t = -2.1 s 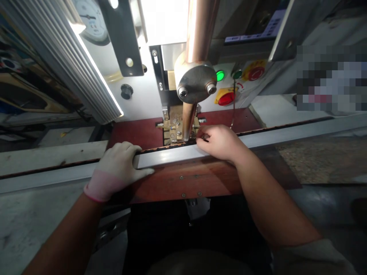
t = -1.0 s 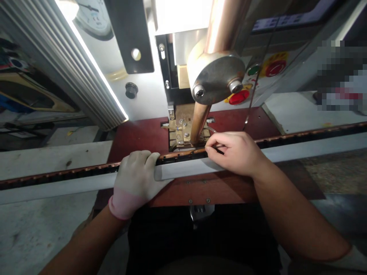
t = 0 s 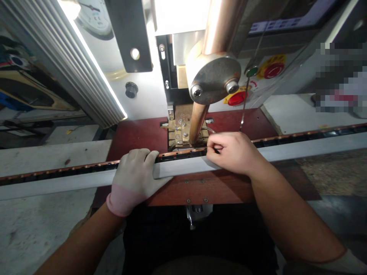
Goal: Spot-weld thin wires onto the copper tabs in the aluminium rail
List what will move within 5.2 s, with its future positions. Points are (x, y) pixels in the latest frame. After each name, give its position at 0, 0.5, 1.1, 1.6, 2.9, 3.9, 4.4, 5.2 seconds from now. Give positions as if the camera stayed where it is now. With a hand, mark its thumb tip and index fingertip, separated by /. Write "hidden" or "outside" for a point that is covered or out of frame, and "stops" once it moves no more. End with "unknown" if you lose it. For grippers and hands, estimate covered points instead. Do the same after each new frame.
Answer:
long aluminium rail with copper strip: (188, 163) (187, 159) (189, 157) (187, 156) (187, 164) (187, 162) (188, 158) (186, 156)
long thin copper-coloured wire: (244, 108) (257, 109) (256, 108) (253, 109) (263, 107) (257, 109) (267, 109) (269, 109)
left hand: (171, 174)/(157, 156) (166, 174)/(155, 157) (165, 171)/(155, 154) (152, 172)/(143, 154) (161, 175)/(149, 159) (164, 176)/(153, 156) (164, 173)/(153, 154) (150, 172)/(140, 155)
right hand: (211, 150)/(214, 153) (208, 145)/(209, 149) (207, 142)/(205, 145) (206, 142)/(204, 144) (216, 142)/(215, 146) (211, 145)/(209, 148) (208, 143)/(205, 145) (208, 142)/(205, 143)

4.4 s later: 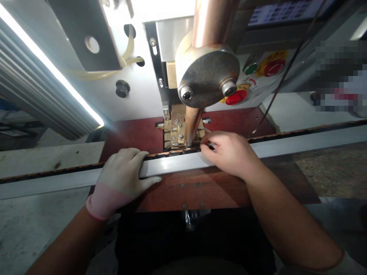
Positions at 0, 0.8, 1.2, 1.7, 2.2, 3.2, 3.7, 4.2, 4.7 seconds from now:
long aluminium rail with copper strip: (183, 161) (181, 159) (183, 159) (182, 159) (184, 163) (182, 169) (182, 163) (184, 160) (183, 159)
long thin copper-coloured wire: (267, 110) (269, 110) (266, 109) (268, 107) (264, 108) (256, 110) (250, 109) (264, 108) (262, 106)
left hand: (159, 177)/(147, 157) (144, 175)/(133, 158) (145, 175)/(134, 159) (145, 176)/(133, 159) (150, 179)/(137, 162) (160, 178)/(143, 160) (159, 177)/(145, 158) (158, 175)/(146, 156) (148, 176)/(138, 156)
right hand: (204, 145)/(202, 147) (204, 144)/(202, 144) (205, 144)/(201, 145) (206, 145)/(204, 146) (209, 144)/(211, 149) (200, 148)/(199, 151) (206, 147)/(205, 150) (204, 145)/(203, 147) (204, 144)/(202, 144)

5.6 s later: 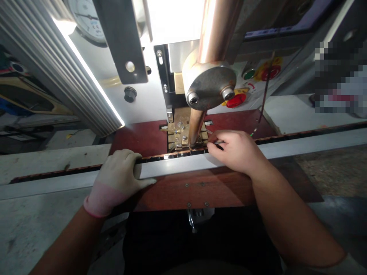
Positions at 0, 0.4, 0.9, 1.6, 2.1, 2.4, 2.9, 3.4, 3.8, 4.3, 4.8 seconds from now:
long thin copper-coloured wire: (262, 109) (247, 111) (267, 112) (264, 112) (252, 113) (259, 112) (251, 112) (268, 110) (246, 113) (250, 109) (252, 108)
left hand: (154, 177)/(141, 160) (161, 175)/(147, 159) (162, 176)/(148, 158) (162, 176)/(148, 158) (162, 176)/(148, 158) (162, 176)/(148, 158) (166, 175)/(159, 154) (184, 173)/(181, 155) (183, 173)/(181, 155) (185, 173)/(168, 159) (177, 173)/(162, 164)
right hand: (211, 142)/(210, 145) (206, 149)/(205, 153) (200, 146)/(199, 149) (203, 147)/(201, 149) (204, 148)/(203, 149) (206, 149)/(205, 151) (204, 148)/(202, 151) (204, 150)/(203, 154) (207, 151)/(207, 156) (207, 146)/(208, 151) (208, 143)/(208, 148)

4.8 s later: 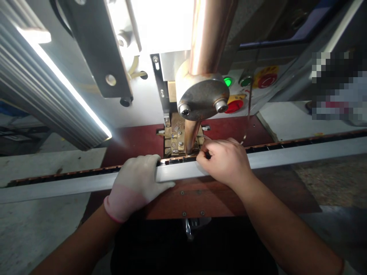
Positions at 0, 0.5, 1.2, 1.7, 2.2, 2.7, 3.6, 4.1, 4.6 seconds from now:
long aluminium rail with copper strip: (183, 169) (185, 166) (183, 166) (186, 169) (183, 177) (184, 173) (185, 165) stops
long thin copper-coloured wire: (249, 117) (258, 116) (251, 118) (242, 119) (267, 124) (253, 120) (258, 117) (263, 119) (253, 119)
left hand: (173, 181)/(158, 171) (172, 177)/(157, 168) (159, 181)/(148, 164) (163, 182)/(150, 171) (171, 180)/(159, 174) (175, 181)/(159, 173) (171, 178)/(157, 169) (170, 179)/(158, 166) (164, 180)/(151, 164)
right hand: (205, 151)/(205, 155) (202, 149)/(201, 151) (202, 151)/(201, 153) (212, 152)/(212, 158) (199, 157)/(198, 161) (207, 154)/(207, 160) (203, 150)/(202, 152) (203, 151)/(202, 152) (204, 154)/(203, 157)

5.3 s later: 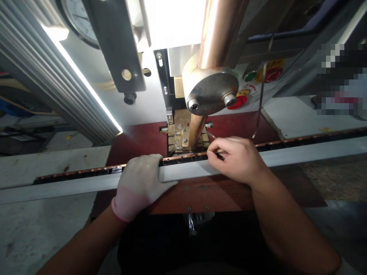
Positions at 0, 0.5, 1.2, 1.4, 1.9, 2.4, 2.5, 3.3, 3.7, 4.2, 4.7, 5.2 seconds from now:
left hand: (178, 180)/(161, 165) (181, 178)/(167, 168) (184, 178)/(167, 165) (183, 177)/(167, 165) (182, 174)/(166, 161) (162, 177)/(151, 161) (161, 177)/(149, 162) (173, 180)/(156, 166) (176, 179)/(161, 166) stops
right hand: (212, 152)/(211, 156) (202, 155)/(201, 160) (210, 152)/(210, 155) (208, 150)/(208, 153) (207, 148)/(206, 150) (207, 149)/(206, 151) (207, 150)/(206, 153) (210, 151)/(211, 156) (203, 153)/(202, 157) (203, 152)/(202, 156) (208, 152)/(206, 156) (207, 154)/(207, 158)

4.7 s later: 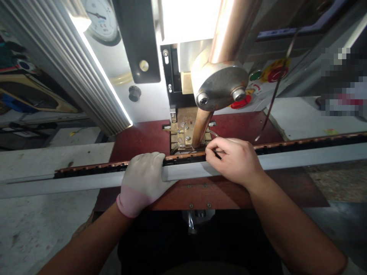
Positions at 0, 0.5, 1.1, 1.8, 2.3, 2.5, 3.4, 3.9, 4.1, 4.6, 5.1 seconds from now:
long aluminium rail with copper strip: (190, 168) (190, 168) (190, 162) (190, 160) (190, 160) (191, 159) (191, 168) (190, 169) (191, 169) (190, 164) (191, 161)
long thin copper-coloured wire: (268, 116) (262, 115) (269, 114) (269, 114) (270, 111) (272, 112) (259, 117) (274, 116) (260, 115) (255, 115) (263, 114)
left hand: (178, 175)/(164, 160) (179, 175)/(164, 161) (179, 174)/(162, 162) (178, 172)/(163, 160) (168, 173)/(157, 156) (169, 173)/(157, 156) (180, 176)/(166, 161) (179, 177)/(167, 160) (179, 177)/(167, 160) (182, 175)/(167, 160) (180, 172)/(168, 160)

